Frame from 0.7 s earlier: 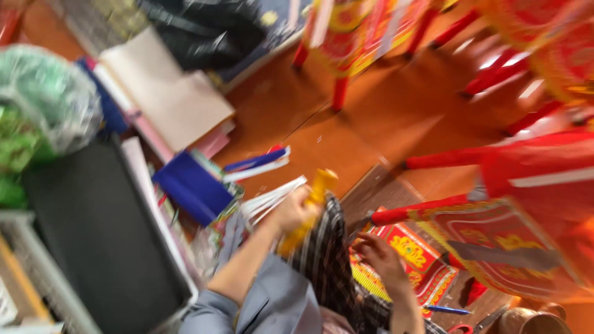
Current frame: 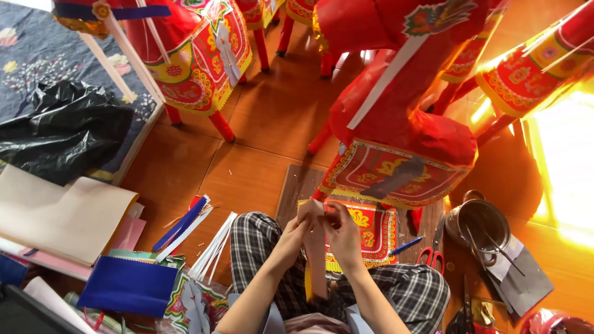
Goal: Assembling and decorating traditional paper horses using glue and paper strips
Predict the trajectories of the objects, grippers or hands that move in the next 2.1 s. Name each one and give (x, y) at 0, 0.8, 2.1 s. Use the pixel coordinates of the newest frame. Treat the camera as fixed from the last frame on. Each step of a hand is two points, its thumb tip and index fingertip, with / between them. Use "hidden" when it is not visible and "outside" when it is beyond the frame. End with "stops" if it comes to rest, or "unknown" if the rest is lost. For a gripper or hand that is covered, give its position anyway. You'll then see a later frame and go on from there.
gold paper strip: (315, 249) (321, 208) (321, 211)
left hand: (308, 217)/(316, 209) (326, 222)/(321, 206) (323, 222)/(327, 211)
right hand: (323, 218)/(328, 205) (322, 216)/(323, 219) (325, 211)/(325, 210)

